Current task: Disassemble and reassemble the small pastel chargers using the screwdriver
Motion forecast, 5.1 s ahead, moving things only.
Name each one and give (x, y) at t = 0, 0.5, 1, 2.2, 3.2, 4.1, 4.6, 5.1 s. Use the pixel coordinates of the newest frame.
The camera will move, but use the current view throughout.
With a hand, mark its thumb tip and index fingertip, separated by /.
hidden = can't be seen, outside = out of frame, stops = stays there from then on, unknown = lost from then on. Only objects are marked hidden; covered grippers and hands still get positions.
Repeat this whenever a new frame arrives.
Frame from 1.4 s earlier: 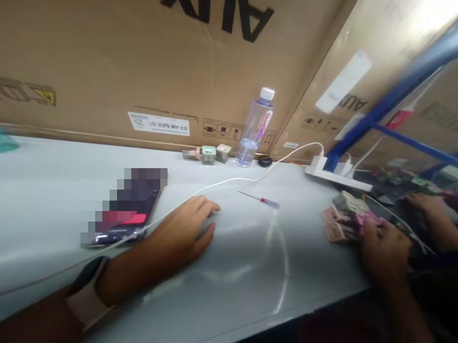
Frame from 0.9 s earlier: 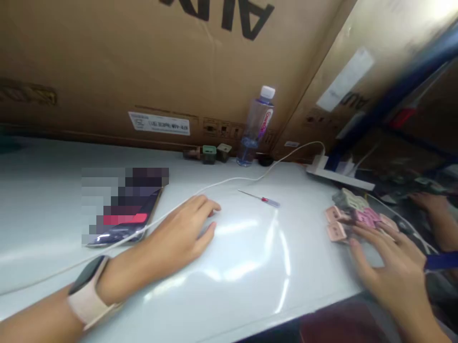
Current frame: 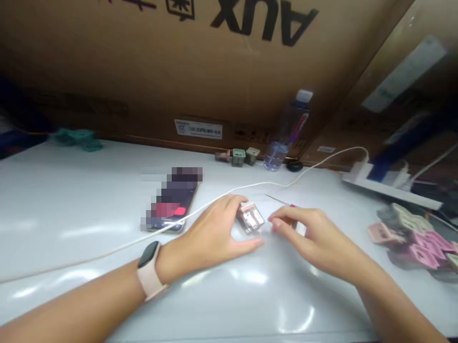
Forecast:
pale pink charger cap with insert: (249, 215) (252, 210) (249, 222) (251, 224) (252, 227) (253, 228) (265, 210) (269, 208)
clear gray charger shell: (254, 222) (245, 218) (242, 229) hidden hidden hidden (242, 215) (241, 213)
left hand: (259, 243)/(252, 210) (241, 227)/(258, 203) (244, 236)/(260, 203) (240, 229)/(255, 216) (235, 236)/(251, 236) (230, 237)/(249, 238) (238, 223)/(251, 211) (242, 222)/(250, 205)
right hand: (275, 220)/(269, 229) (251, 214)/(247, 203) (249, 232)/(248, 216) (254, 228)/(253, 222) (255, 233)/(251, 224) (257, 237)/(251, 228) (266, 210)/(262, 210) (265, 208)/(255, 203)

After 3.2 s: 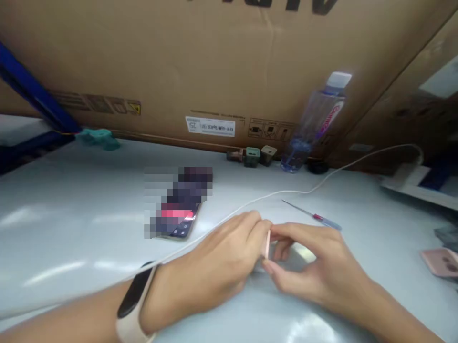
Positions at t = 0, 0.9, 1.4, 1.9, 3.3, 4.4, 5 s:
pale pink charger cap with insert: (267, 244) (268, 245) (284, 224) (290, 222) (272, 230) (269, 233) (268, 235)
clear gray charger shell: hidden hidden (255, 227) (254, 225) (249, 204) stops
left hand: (246, 252)/(265, 254) (240, 253)/(263, 256) (250, 236)/(266, 223) (255, 236)/(266, 217) (275, 238)/(276, 233) (272, 242)/(278, 238) (269, 246)/(278, 241)
right hand: (271, 255)/(266, 244) (273, 260)/(266, 248) (287, 226)/(281, 225) (284, 223)/(272, 214) (270, 241)/(273, 250) (271, 244)/(279, 258) (273, 246)/(281, 261)

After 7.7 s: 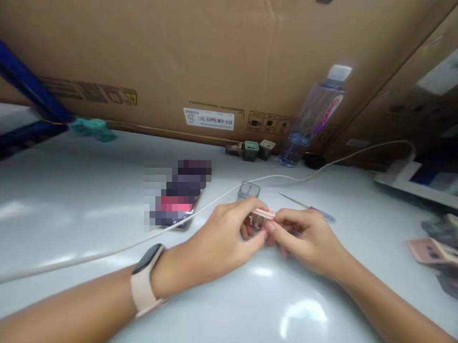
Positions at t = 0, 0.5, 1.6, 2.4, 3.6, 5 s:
left hand: (266, 231)/(272, 222) (267, 238)/(263, 226) (265, 236)/(267, 232) (264, 239)/(266, 232) (266, 240)/(273, 232) (270, 225)/(270, 207)
right hand: (265, 227)/(269, 242) (261, 228)/(267, 249) (254, 234)/(269, 251) (254, 231)/(264, 249) (255, 238)/(264, 250) (284, 209)/(279, 207)

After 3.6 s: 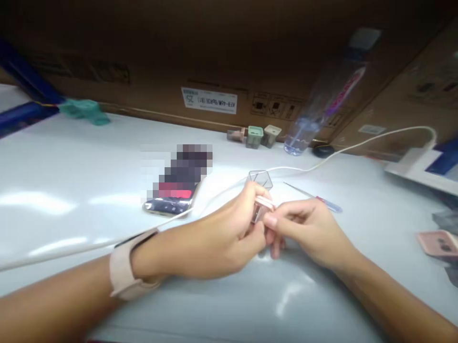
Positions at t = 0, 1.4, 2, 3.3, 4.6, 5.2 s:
pale pink charger cap with insert: (262, 208) (269, 196) (264, 195) stops
left hand: (271, 229)/(279, 221) (275, 214)/(276, 194) (275, 217)/(267, 194) (276, 216)/(272, 198) (272, 217)/(276, 199) (272, 212)/(272, 196)
right hand: (258, 227)/(267, 240) (291, 197)/(285, 195) (287, 203)/(273, 196) (281, 206)/(270, 195) (281, 211)/(274, 206) (286, 207)/(278, 201)

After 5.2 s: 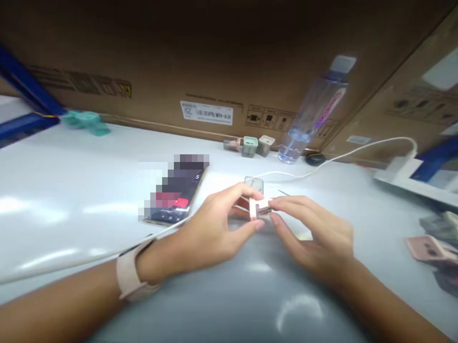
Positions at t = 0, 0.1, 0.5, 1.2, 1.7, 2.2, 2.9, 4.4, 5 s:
left hand: (265, 220)/(265, 205) (265, 218)/(264, 203) (265, 215)/(260, 201) (266, 226)/(264, 207) (266, 229)/(273, 206) (266, 226)/(275, 205) (269, 218)/(278, 202) (268, 216)/(275, 202) (268, 215)/(274, 201)
right hand: (278, 216)/(270, 210) (279, 212)/(274, 206) (278, 211)/(275, 215) (273, 210)/(269, 214) (276, 208)/(271, 216) (269, 209)/(261, 207) (270, 204)/(263, 205) stops

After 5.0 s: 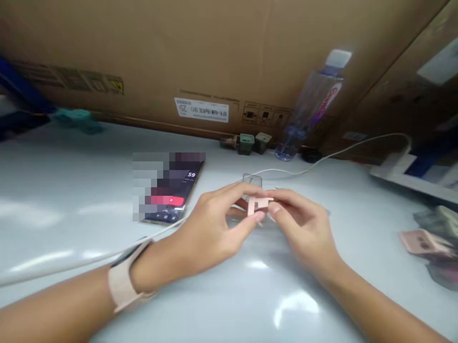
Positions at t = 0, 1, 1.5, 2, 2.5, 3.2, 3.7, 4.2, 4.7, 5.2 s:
pale pink charger cap with insert: (258, 205) (254, 205) (254, 206) (256, 207) (261, 211) (264, 210) (262, 212) (264, 214) (261, 203) (252, 208)
left hand: (263, 212)/(269, 198) (261, 210)/(264, 206) (263, 207)/(264, 203) (264, 210)/(265, 206) (262, 218)/(268, 213) (261, 217)/(270, 212) (258, 217)/(269, 212) (256, 218)/(267, 215) (257, 214)/(268, 206) (259, 210)/(260, 203)
right hand: (267, 204)/(259, 199) (263, 203)/(257, 199) (262, 200)/(255, 199) (264, 201)/(259, 202) (267, 208)/(261, 205) (271, 211)/(261, 207) (269, 211)/(259, 208) (269, 213)/(257, 211) (270, 206)/(263, 195) (256, 213)/(248, 205)

